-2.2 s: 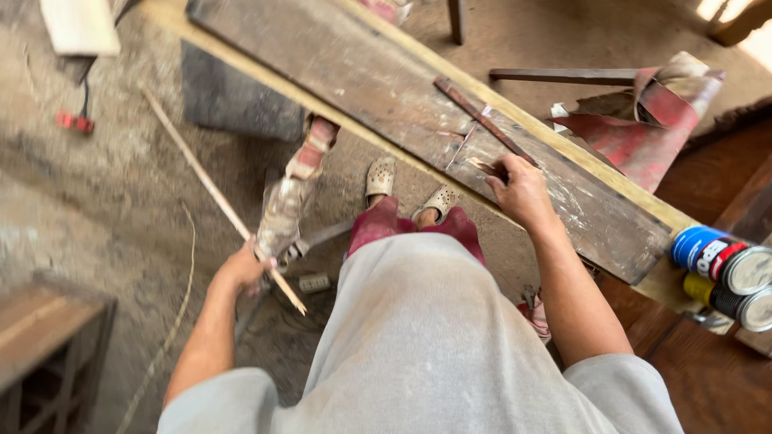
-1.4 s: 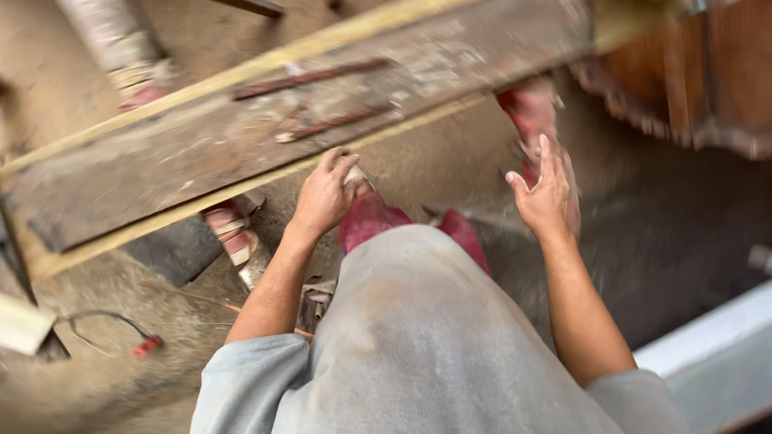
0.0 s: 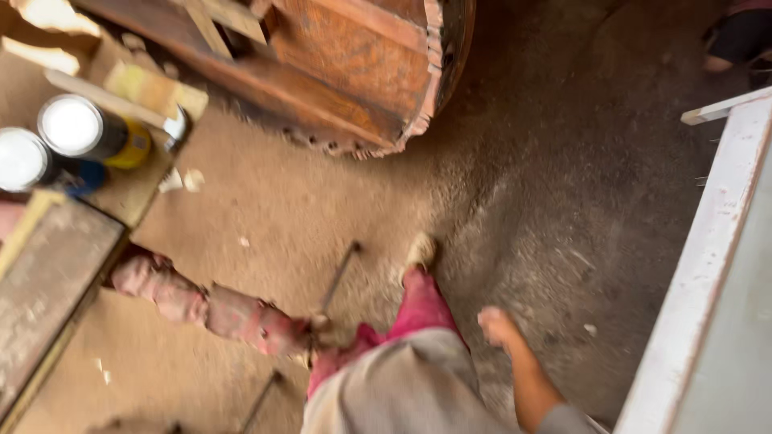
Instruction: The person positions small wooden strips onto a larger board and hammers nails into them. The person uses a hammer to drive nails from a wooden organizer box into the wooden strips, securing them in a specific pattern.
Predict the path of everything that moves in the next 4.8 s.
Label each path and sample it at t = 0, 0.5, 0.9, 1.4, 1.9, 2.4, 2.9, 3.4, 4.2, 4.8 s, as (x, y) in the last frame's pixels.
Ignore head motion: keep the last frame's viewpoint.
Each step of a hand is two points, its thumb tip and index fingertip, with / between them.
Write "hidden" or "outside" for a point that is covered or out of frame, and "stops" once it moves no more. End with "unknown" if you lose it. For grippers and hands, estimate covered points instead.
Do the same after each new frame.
wooden compartment box of nails: hidden hidden outside (391, 11) (392, 1) (379, 44) (384, 46) outside (404, 1) (258, 187)
left hand: (293, 393)/(289, 396) (306, 335)/(301, 337) (327, 335)/(320, 335) (288, 307)/(284, 304) (292, 286)/(286, 278) (312, 242)/(303, 227) (347, 188)/(342, 181) (338, 189)/(340, 194) (317, 55)/(341, 14) (215, 326)/(221, 250)
right hand: (468, 309)/(469, 300) (476, 134)/(469, 131) (393, 51)/(389, 53) (386, 85)/(393, 79) (396, 93)/(387, 95) (411, 121)/(406, 100) (425, 124)/(414, 105) (417, 105)/(398, 73) (466, 123)/(433, 90) (411, 213)/(369, 190)

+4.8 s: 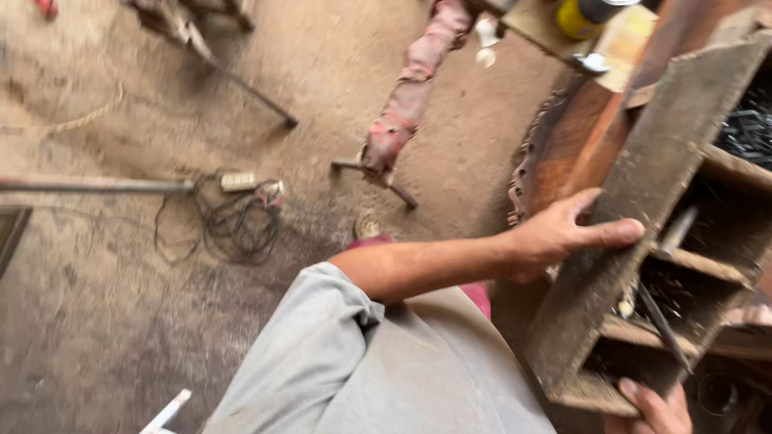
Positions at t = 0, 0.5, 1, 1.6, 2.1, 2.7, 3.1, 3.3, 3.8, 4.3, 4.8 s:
wooden compartment box of nails: (675, 241) (429, 147) (372, 75) (392, 16) outside outside outside (421, 9) outside outside outside
claw hammer with wooden handle: (591, 58) (591, 58) (591, 58) (591, 58) (591, 58) (591, 58) (591, 58) (591, 58) (591, 58) (580, 84) (556, 115)
left hand: (628, 230)/(629, 210) (380, 131)/(393, 117) (346, 48)/(356, 61) outside outside outside outside outside outside outside outside
right hand: (638, 373)/(642, 327) (448, 233)/(446, 203) (384, 136)/(389, 113) (389, 67)/(401, 51) (427, 24)/(437, 14) (443, 21)/(455, 2) (444, 25)/(452, 9) (461, 37)/(463, 16) (565, 80)/(571, 76) (549, 106)/(564, 102) (555, 64)/(564, 75)

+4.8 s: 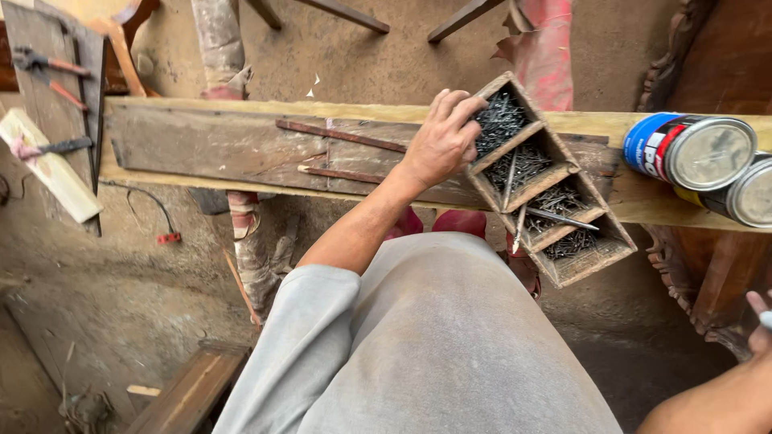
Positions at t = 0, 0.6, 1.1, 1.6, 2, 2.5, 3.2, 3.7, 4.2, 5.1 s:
claw hammer with wooden handle: (765, 318) (559, 261) (365, 236) (415, 177) (422, 186) (415, 173) (429, 184) (429, 184) (429, 184) (388, 179)
short dark red wooden strip: (343, 136) (313, 145) (309, 146) (300, 134) stops
left hand: (471, 145)/(472, 134) (296, 130)/(297, 127) (288, 141)/(290, 137) (280, 141)/(284, 134) (282, 145)/(284, 135) (278, 132)/(278, 130) (284, 143)/(286, 140) (283, 136)/(281, 133) (301, 136)/(300, 133) (307, 143)/(299, 123)
right hand: (751, 243)/(761, 238) (540, 266)/(542, 249) (379, 236)/(383, 227) (413, 186)/(419, 177) (414, 188)/(433, 174) (410, 171)/(408, 159) (372, 141)/(370, 144) (375, 142)/(372, 143) (370, 142)/(368, 145) (375, 185)/(396, 165)

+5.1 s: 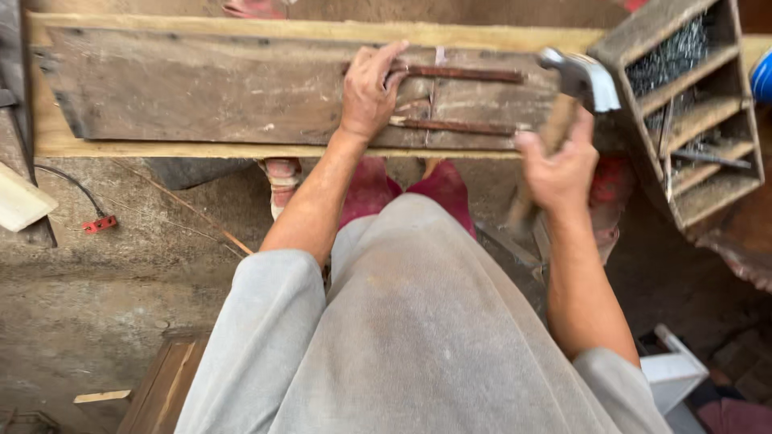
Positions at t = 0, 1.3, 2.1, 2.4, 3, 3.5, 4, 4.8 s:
claw hammer with wooden handle: (555, 130) (482, 124) (514, 154) (543, 136) (565, 111) stops
short dark red wooden strip: (444, 72) (416, 82) (437, 80) (441, 83) (541, 191) (520, 164) (491, 177) (617, 293)
short brown wooden strip with pale tip: (456, 127) (456, 127) (456, 127) (456, 127) (456, 127) (456, 127) (461, 154) (604, 288)
left hand: (400, 73)/(404, 44) (402, 75)/(404, 44) (401, 71)/(403, 59) (399, 70)/(395, 61) (368, 122)/(363, 117) (385, 63)/(381, 58) (360, 151)/(358, 129) (326, 313)/(335, 302)
right hand: (528, 137)/(555, 111) (471, 134)/(501, 78) (497, 155)/(525, 112) (532, 147)/(556, 102) (467, 133)/(483, 94) (508, 151)/(507, 130) (501, 146)/(502, 135) (740, 129)/outside

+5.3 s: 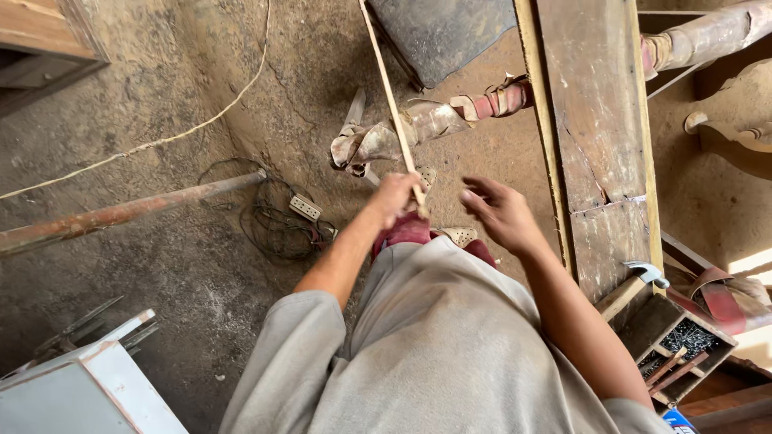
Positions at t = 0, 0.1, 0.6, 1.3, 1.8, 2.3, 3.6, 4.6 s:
long thin wooden stick: (390, 96) (395, 95) (381, 85) (411, 79) (520, 28) (451, 119) (476, 134) (285, 141)
left hand: (420, 178)/(426, 190) (429, 179)/(436, 193) (463, 195)/(453, 195) outside (485, 49)/(510, 48) (480, 169)/(445, 137) (525, 173)/(492, 142) (525, 159)/(487, 147)
right hand: (462, 195)/(464, 179) (448, 180)/(453, 167) (461, 173)/(456, 176) (502, 222)/(508, 210) (534, 159)/(546, 129) (588, 206)/(604, 204) (673, 318)/outside (592, 225)/(585, 250)

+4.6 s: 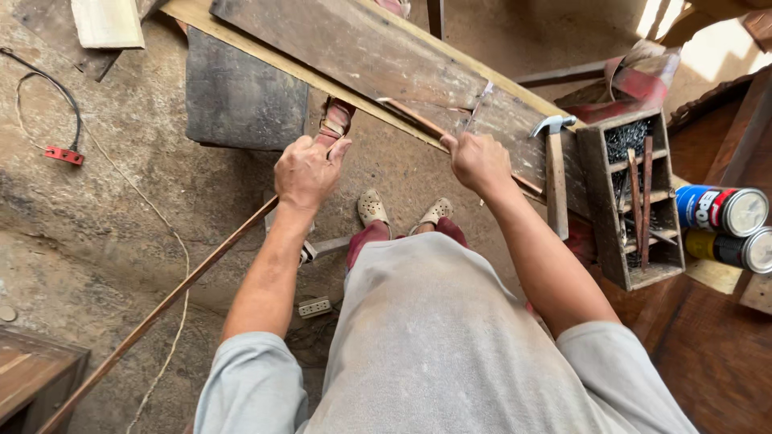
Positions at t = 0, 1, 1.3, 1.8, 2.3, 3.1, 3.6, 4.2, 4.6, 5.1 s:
claw hammer with wooden handle: (555, 176) (555, 176) (555, 176) (555, 176) (555, 176) (555, 176) (555, 176) (560, 157) (552, 157) (482, 94)
long thin wooden stick: (181, 289) (259, 191) (250, 186) (235, 170) (283, 163) (294, 147) (320, 149) stops
medium light brown wooden strip: (456, 145) (478, 115) (488, 100) (484, 85) (468, 69) (455, 49) (359, 21) (357, 23) (346, 21) (340, 22)
left hand: (348, 143)/(320, 159) (275, 176)/(274, 173) (240, 165)/(248, 171) (221, 143)/(225, 149) (302, 148)/(294, 147) (321, 159)/(325, 153) (323, 72)/(325, 66) (373, 32)/(371, 33) (367, 38)/(351, 32) (369, 45)/(372, 36)
right hand: (447, 138)/(465, 157) (493, 164)/(493, 143) (498, 146)/(500, 130) (499, 129)/(499, 114) (485, 111)/(486, 99) (479, 93)/(480, 78) (396, 49)/(390, 37) (545, 166)/(569, 149) (540, 152)/(552, 147) (469, 98)/(469, 86)

